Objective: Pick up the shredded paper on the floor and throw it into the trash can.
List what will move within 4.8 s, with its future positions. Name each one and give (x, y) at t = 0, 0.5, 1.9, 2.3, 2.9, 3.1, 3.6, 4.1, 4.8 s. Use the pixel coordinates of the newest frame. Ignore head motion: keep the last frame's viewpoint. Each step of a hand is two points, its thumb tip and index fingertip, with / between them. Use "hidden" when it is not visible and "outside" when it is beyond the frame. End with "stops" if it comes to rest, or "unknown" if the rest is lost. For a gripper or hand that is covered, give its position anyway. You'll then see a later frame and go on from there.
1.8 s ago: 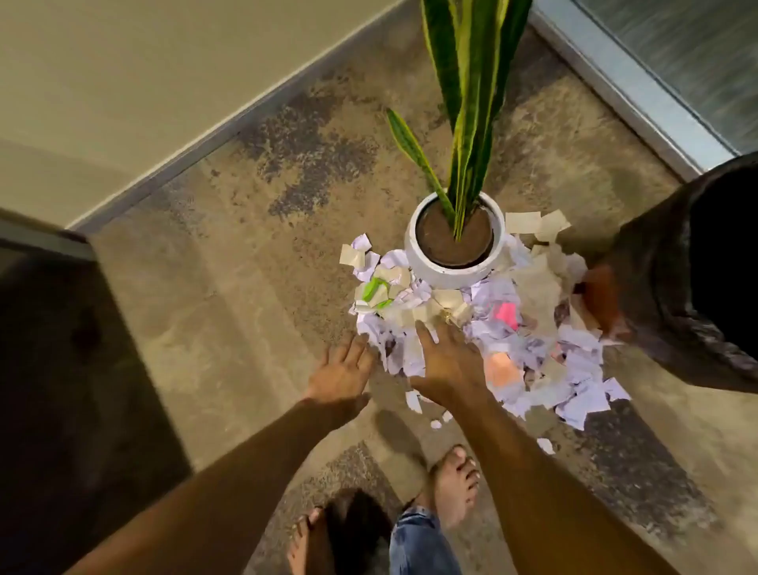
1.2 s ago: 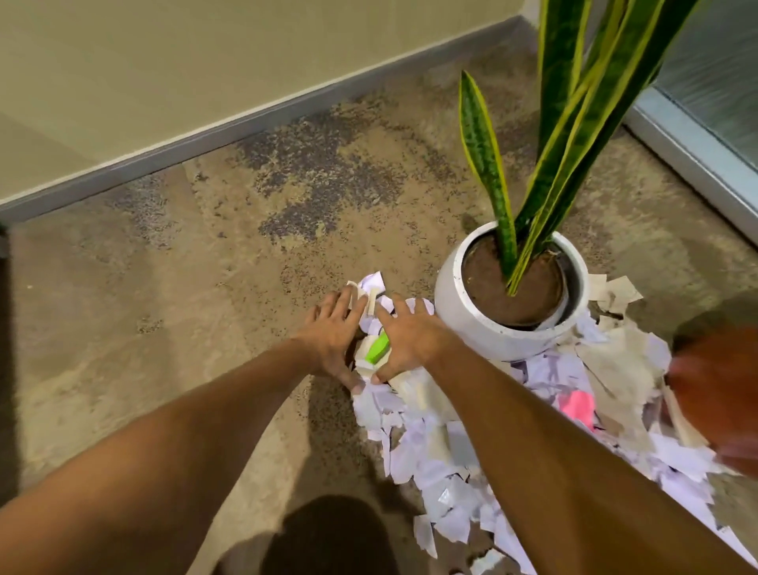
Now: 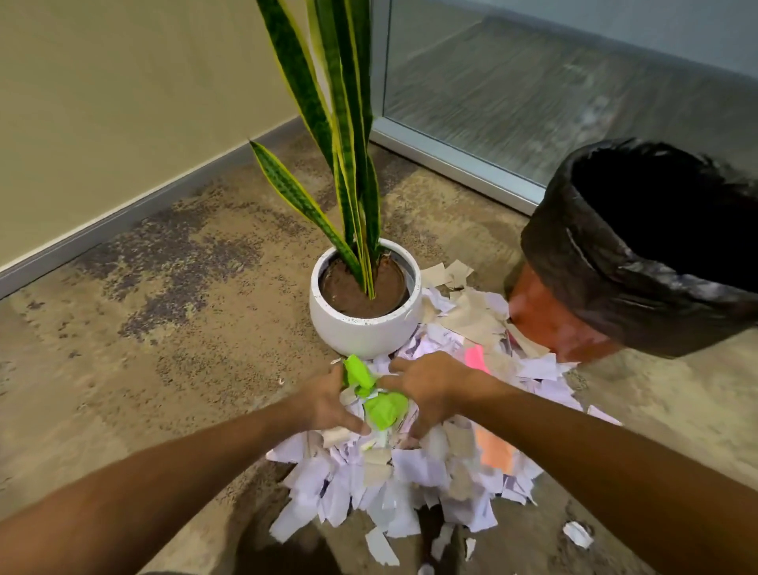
pile of shredded paper: (420, 427) (435, 426) (479, 415) (479, 415) (465, 434) (460, 432) (461, 431) (460, 434) (521, 448)
gold foil wrapper: hidden hidden hidden hidden hidden (457, 390) (437, 396) (436, 419) (504, 362)
handful of white paper scraps: hidden (389, 375) (655, 170) hidden hidden hidden hidden hidden hidden
handful of white and beige scraps: hidden (450, 385) (671, 240) hidden hidden hidden hidden hidden hidden
handful of white and beige scraps: hidden hidden hidden hidden hidden hidden (504, 386) (499, 402) (672, 207)
left hand: (369, 432)/(356, 371) (394, 402)/(393, 389) (650, 161)/(652, 153) (690, 197)/(669, 167) (476, 383)/(468, 331) (467, 423)/(450, 348) (417, 409)/(439, 390) (420, 442)/(444, 401) (494, 367)/(511, 354)
right hand: (413, 436)/(386, 385) (471, 374)/(462, 374) (708, 208)/(688, 209) (716, 198)/(696, 203) (513, 395)/(504, 335) (502, 435)/(478, 359) (524, 366)/(499, 358) (514, 394)/(499, 395) (702, 208)/(699, 202)

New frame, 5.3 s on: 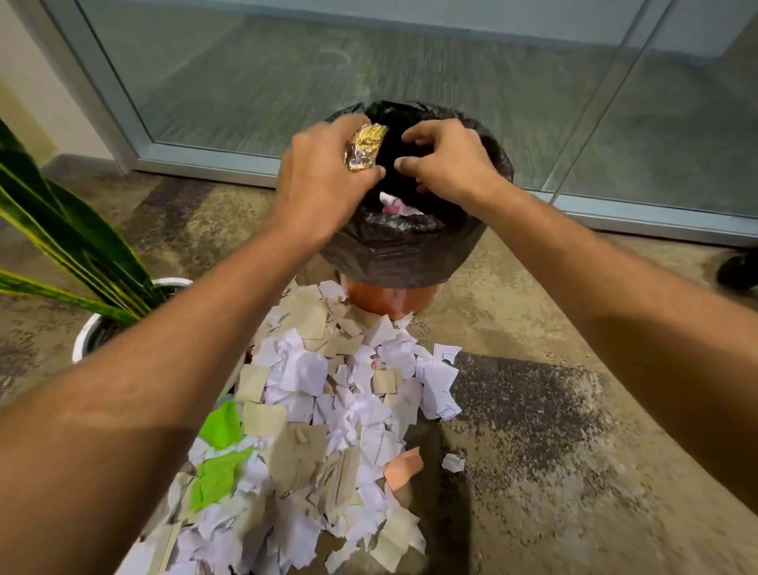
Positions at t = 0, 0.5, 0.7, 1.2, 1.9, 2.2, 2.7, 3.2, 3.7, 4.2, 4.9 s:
pile of shredded paper: (314, 433) (314, 433) (314, 433) (295, 427) (298, 439) (297, 436) (302, 428) (302, 443) (311, 431) stops
handful of beige paper scraps: hidden hidden hidden hidden (289, 421) (281, 412) (279, 402) (287, 364) (279, 137) (369, 185) hidden
handful of white and beige scraps: hidden hidden hidden hidden hidden hidden hidden (327, 390) (385, 149) (411, 178) hidden
left hand: (386, 170)/(362, 114) (350, 277)/(342, 221) (333, 405)/(323, 355) (289, 490)/(307, 417) (279, 446)/(285, 390) (276, 437)/(275, 380) (277, 427)/(272, 373) (287, 383)/(275, 329) (306, 150)/(266, 115) (392, 122)/(347, 89) (278, 426)/(275, 392)
right hand: (396, 156)/(403, 133) (359, 258)/(350, 255) (354, 431)/(351, 404) (383, 503)/(343, 494) (363, 412)/(351, 414) (347, 435)/(351, 443) (377, 524)/(292, 483) (338, 399)/(326, 393) (390, 141)/(387, 135) (392, 157)/(413, 117) (267, 302)/(261, 279)

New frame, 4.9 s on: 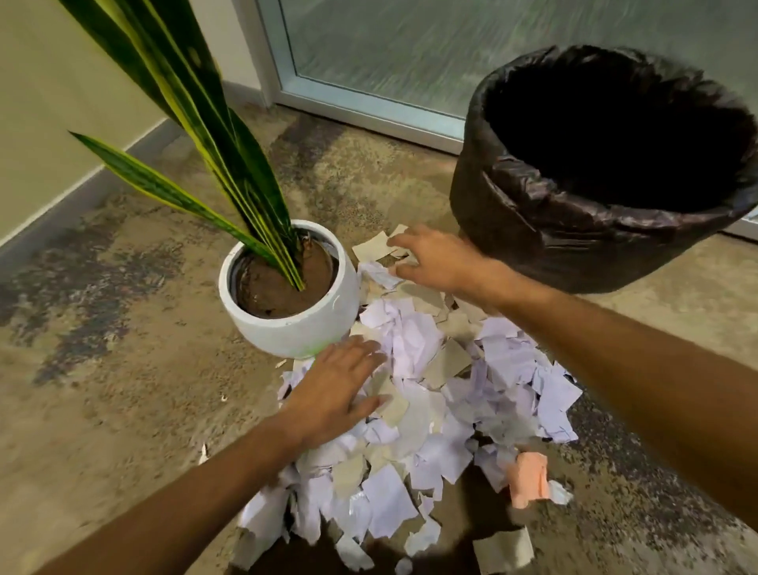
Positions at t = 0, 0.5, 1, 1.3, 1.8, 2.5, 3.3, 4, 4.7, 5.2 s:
pile of shredded paper: (409, 409) (400, 399) (402, 410) (396, 428) (408, 433) (405, 449) (426, 466) (426, 466) (403, 424) (397, 419)
handful of white paper scraps: hidden hidden hidden hidden (393, 435) (381, 370) (596, 59) hidden hidden hidden
handful of beige paper scraps: hidden hidden hidden hidden (445, 438) (459, 440) (668, 101) hidden hidden hidden
left hand: (384, 396)/(383, 360) (325, 420)/(320, 381) (346, 433)/(326, 365) (375, 443)/(355, 362) (397, 447)/(407, 401) (390, 370)/(380, 374) (582, 51)/(585, 72) (526, 319)/(533, 266) outside/(405, 567) (385, 444)/(384, 402)
right hand: (392, 266)/(388, 240) (368, 269)/(368, 246) (392, 315)/(400, 311) (408, 398)/(396, 384) (453, 450)/(425, 377) (482, 443)/(463, 415) (680, 99)/(715, 53) (598, 128)/(653, 57) (479, 546)/(439, 517) (469, 386)/(490, 386)

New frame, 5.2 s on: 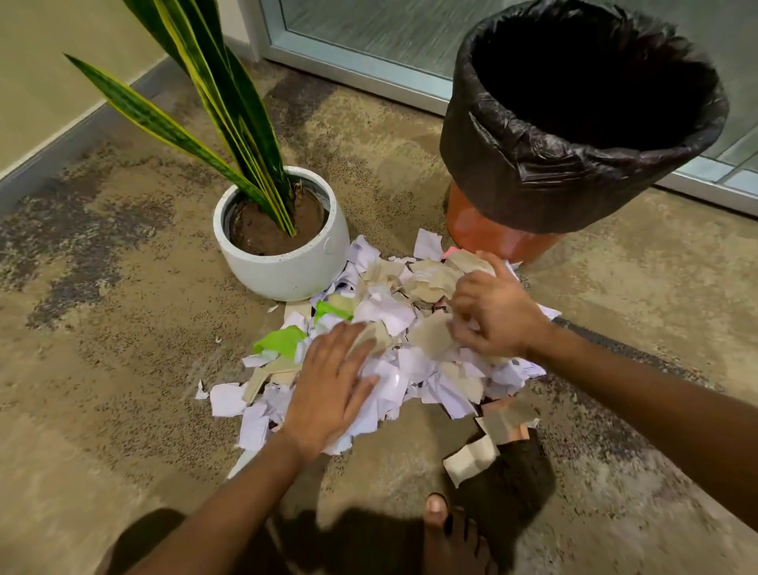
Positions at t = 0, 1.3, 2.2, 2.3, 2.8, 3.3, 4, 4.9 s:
pile of shredded paper: (385, 344) (396, 341) (425, 352) (425, 352) (425, 352) (425, 352) (404, 352) (406, 356)
handful of white paper scraps: hidden (360, 312) (456, 161) (489, 111) (557, 117) (533, 130) stops
handful of beige paper scraps: hidden (409, 353) (581, 113) (603, 88) (590, 90) hidden hidden hidden
handful of white and beige scraps: hidden hidden hidden hidden hidden hidden (363, 321) (390, 274)
handful of beige paper scraps: hidden hidden hidden hidden hidden hidden (445, 286) (450, 242)
green paper scrap: (332, 311) hidden (411, 214) (435, 172) (399, 188) (375, 198) stops
left hand: (373, 369)/(373, 334) (346, 311)/(366, 301) (453, 156)/(465, 146) (492, 93)/(498, 87) (564, 106)/(581, 53) (424, 294)/(417, 276) (356, 314)/(347, 324) (391, 259)/(373, 268)
right hand: (451, 319)/(470, 320) (426, 344)/(429, 347) (587, 107)/(581, 102) (618, 63)/(612, 71) (590, 107)/(605, 82) (450, 259)/(452, 248) (445, 265)/(446, 276) (457, 217)/(448, 212)

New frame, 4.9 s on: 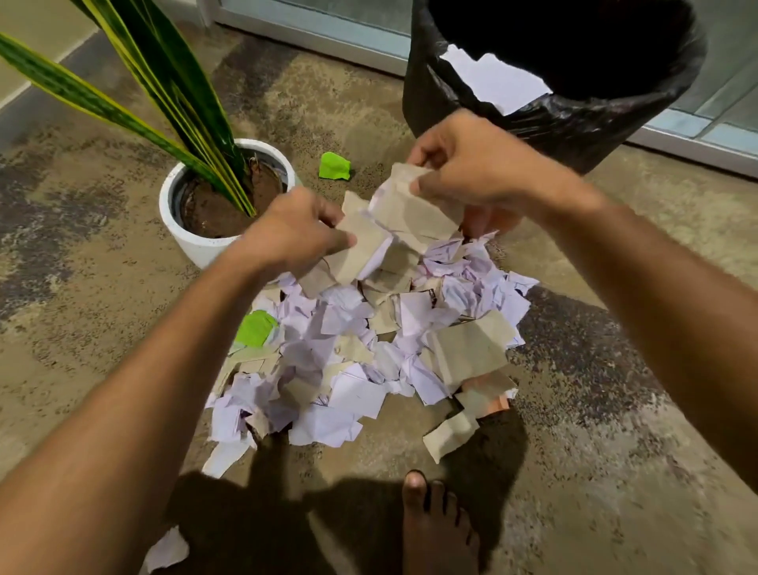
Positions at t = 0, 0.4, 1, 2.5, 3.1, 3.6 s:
pile of shredded paper: (373, 338) (373, 338) (373, 338) (335, 320) (314, 326) (314, 333)
green paper scrap: (335, 166) (335, 166) hidden (319, 165) (332, 249) (231, 352)
bunch of white paper scraps: hidden hidden hidden hidden (185, 367) (210, 366)

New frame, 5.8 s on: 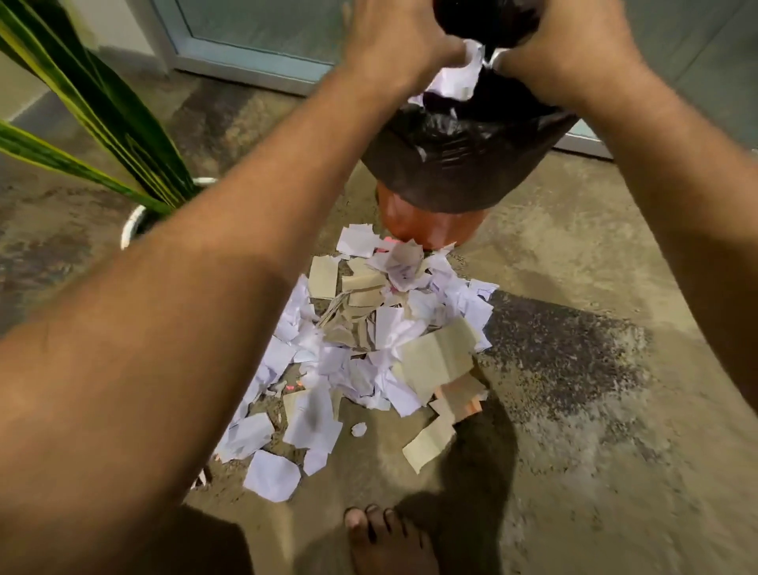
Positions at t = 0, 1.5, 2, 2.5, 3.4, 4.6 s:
pile of shredded paper: (355, 350) (355, 350) (355, 350) (355, 350) (311, 337) (345, 342)
left hand: (471, 56)/(437, 11) (381, 344)/(380, 319) unknown
right hand: (373, 511)/(384, 500) (463, 392)/(463, 385) unknown

